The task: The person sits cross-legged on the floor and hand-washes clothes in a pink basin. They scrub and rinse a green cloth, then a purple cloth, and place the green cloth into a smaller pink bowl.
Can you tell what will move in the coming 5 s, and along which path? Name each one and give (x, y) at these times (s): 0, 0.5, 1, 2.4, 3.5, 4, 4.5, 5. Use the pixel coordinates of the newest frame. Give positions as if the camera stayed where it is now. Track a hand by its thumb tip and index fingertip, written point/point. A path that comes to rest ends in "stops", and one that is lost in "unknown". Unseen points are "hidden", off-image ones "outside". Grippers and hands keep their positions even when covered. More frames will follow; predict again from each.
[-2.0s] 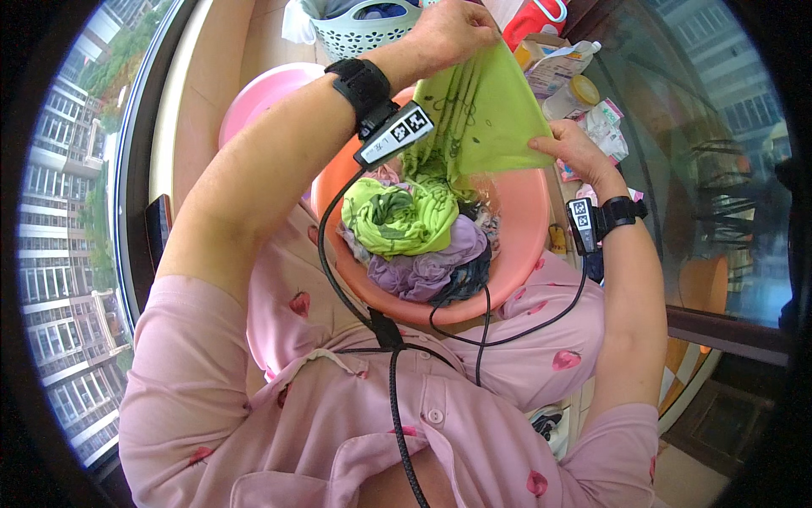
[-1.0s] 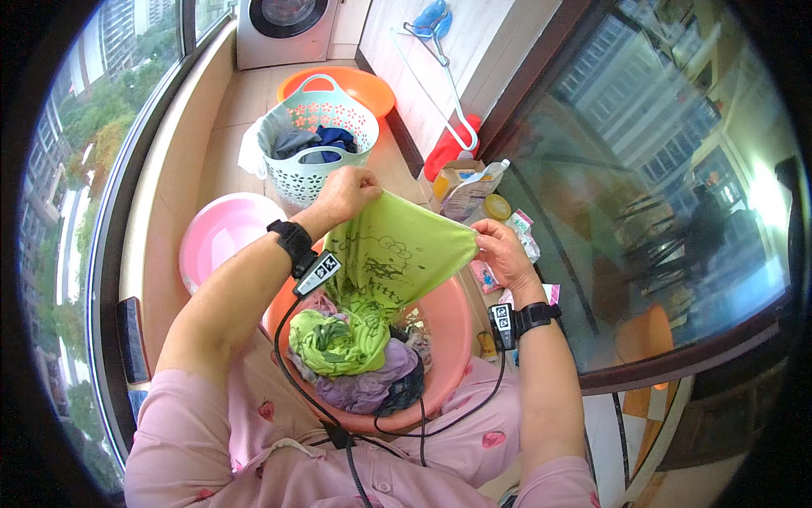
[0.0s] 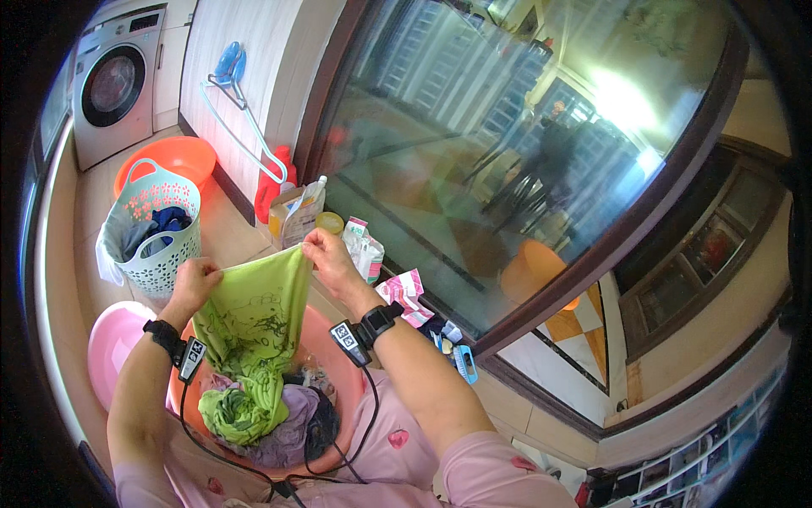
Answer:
green printed cloth: (254, 349) (252, 358) (252, 361) (253, 356) (250, 355) (248, 368) stops
left hand: (216, 275)/(213, 274) (228, 277)/(225, 274) (247, 285)/(245, 281) (238, 309)/(234, 304) (233, 288)/(232, 290) (250, 284)/(249, 283) (236, 284)/(235, 290) (231, 308)/(230, 309)
right hand: (300, 244)/(301, 247) (271, 287)/(277, 291) (274, 260)/(279, 266) (281, 252)/(290, 253) (258, 271)/(269, 274) (238, 290)/(239, 280) (244, 277)/(247, 284) (248, 269)/(251, 278)

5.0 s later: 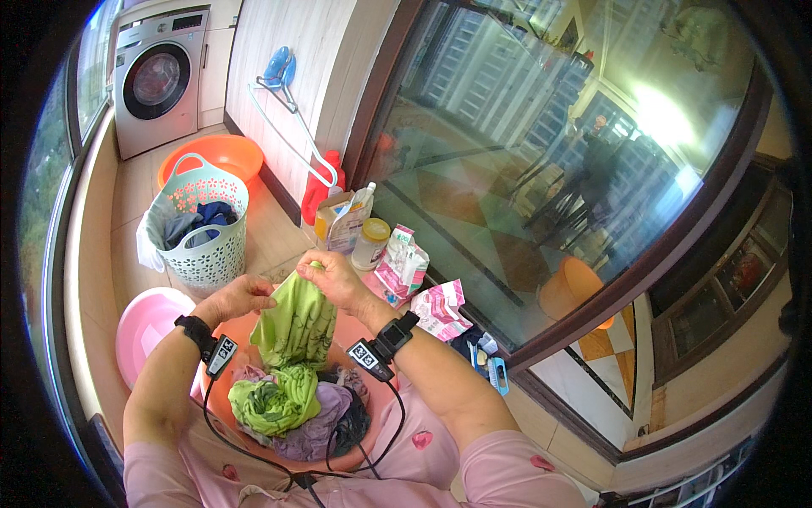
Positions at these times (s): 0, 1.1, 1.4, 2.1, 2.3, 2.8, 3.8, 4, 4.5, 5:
left hand: (275, 304)/(274, 305) (267, 276)/(268, 280) (271, 278)/(272, 280) (277, 284)/(278, 285) (278, 286)/(280, 286) (291, 288)/(291, 283) (291, 293)/(293, 289) (288, 296)/(289, 291) (278, 299)/(277, 293) (264, 293)/(265, 294)
right hand: (297, 268)/(300, 277) (318, 256)/(321, 265) (299, 277)/(303, 281) (299, 285)/(309, 287) (299, 286)/(309, 286) (292, 294)/(288, 283) (321, 256)/(322, 264) (325, 253)/(328, 262) (330, 250)/(331, 260) (331, 250)/(332, 258)

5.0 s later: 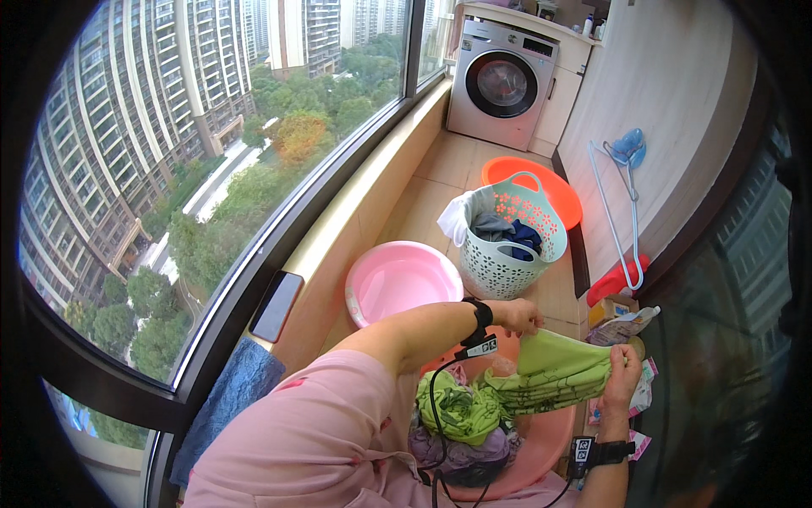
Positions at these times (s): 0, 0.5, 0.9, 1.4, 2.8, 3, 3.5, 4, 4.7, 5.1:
green printed cloth: (518, 389) (513, 383) (513, 382) (511, 386) (502, 396) stops
left hand: (534, 333)/(532, 333) (561, 303)/(560, 302) (560, 306)/(558, 304) (563, 313)/(563, 310) (577, 342)/(579, 338) (577, 345)/(580, 341) (576, 349)/(582, 340) (575, 354)/(582, 348) (567, 348)/(573, 344) (566, 350)/(572, 349)
right hand: (616, 346)/(611, 353) (583, 362)/(584, 363) (591, 357)/(592, 357) (592, 356)/(594, 348) (578, 351)/(581, 352) (578, 353)/(582, 352) (566, 356)/(569, 337) (565, 353)/(567, 345) stops

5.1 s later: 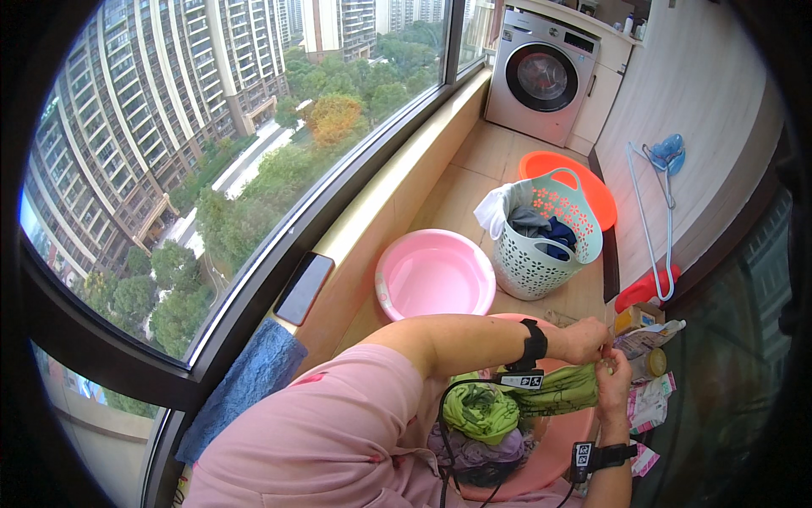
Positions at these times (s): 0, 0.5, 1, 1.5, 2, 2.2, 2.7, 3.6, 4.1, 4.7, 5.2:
green printed cloth: (520, 400) (522, 400) (522, 402) (522, 402) (522, 401) (522, 401) (522, 401) (566, 375) (576, 374) (495, 400) (472, 420)
left hand: (594, 357)/(600, 356) (595, 361)/(604, 357) (596, 361)/(610, 353) (597, 362)/(612, 353) (599, 362)/(617, 346) (596, 363)/(617, 348) (589, 365)/(617, 349) (586, 372)/(619, 323) (592, 376)/(624, 340) (491, 378)/(520, 356) (500, 402)/(518, 391)
right hand: (596, 360)/(599, 354) (595, 361)/(596, 352) (594, 361)/(598, 349) (594, 363)/(598, 352) (599, 363)/(602, 362) (600, 362)/(603, 362) (600, 361)/(602, 361) (664, 297)/(662, 293) unknown

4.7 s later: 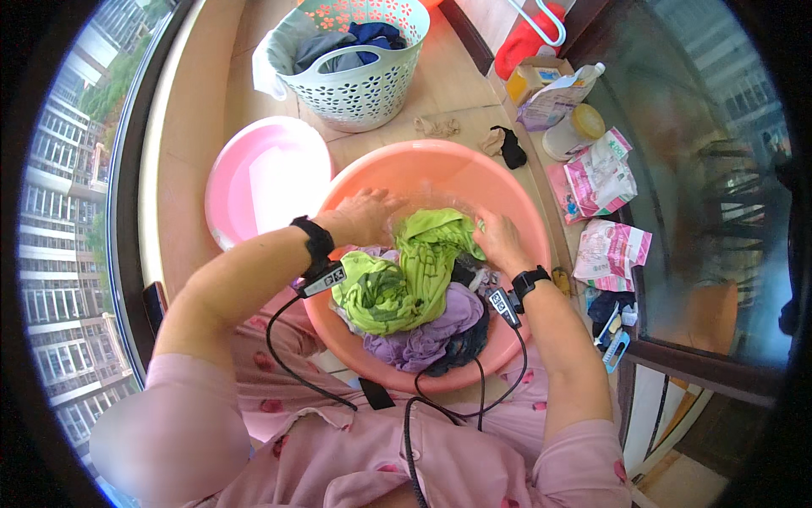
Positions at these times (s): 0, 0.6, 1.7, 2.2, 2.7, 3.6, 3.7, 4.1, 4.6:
green printed cloth: (412, 264) (413, 291) (408, 283) (421, 257) (409, 238) (400, 230) (403, 244) (407, 251) (414, 256)
left hand: (389, 246)/(406, 198) (430, 251)/(441, 225) (434, 241)/(457, 235) (420, 239)/(444, 200) (463, 217)/(471, 215) (424, 218)/(439, 223) (432, 223)/(446, 226) (446, 230)/(458, 228) (490, 243)/(473, 233)
right hand: (478, 228)/(478, 219) (458, 241)/(453, 223) (470, 244)/(468, 243) (488, 193)/(489, 190) (472, 210)/(468, 206) (434, 224)/(433, 229) (449, 212)/(447, 217) (466, 217)/(462, 219) (490, 223)/(481, 229)

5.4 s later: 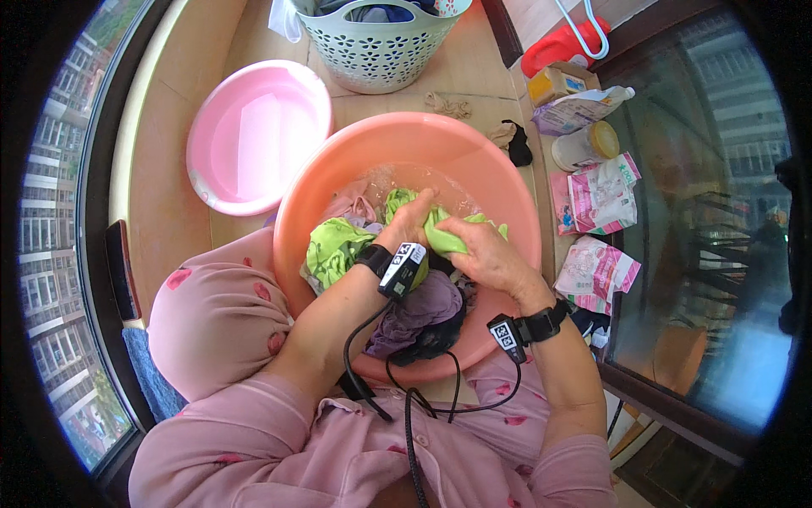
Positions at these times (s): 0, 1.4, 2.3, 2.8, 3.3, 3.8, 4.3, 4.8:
green printed cloth: (368, 239) (394, 240) (402, 241) (404, 247) (401, 239) (392, 243) (384, 247) (385, 249)
left hand: (438, 191)/(457, 201) (435, 212)/(445, 221) (502, 231)/(483, 213) (513, 281)/(504, 247) (450, 217)/(468, 225) (442, 213)/(457, 222) (433, 216)/(445, 228) (443, 220)/(452, 229)
right hand: (455, 253)/(442, 230) (459, 205)/(461, 211) (502, 221)/(485, 198) (514, 207)/(475, 199) (490, 233)/(479, 197) (453, 230)/(455, 237) (449, 230)/(453, 238) (460, 233)/(461, 236)

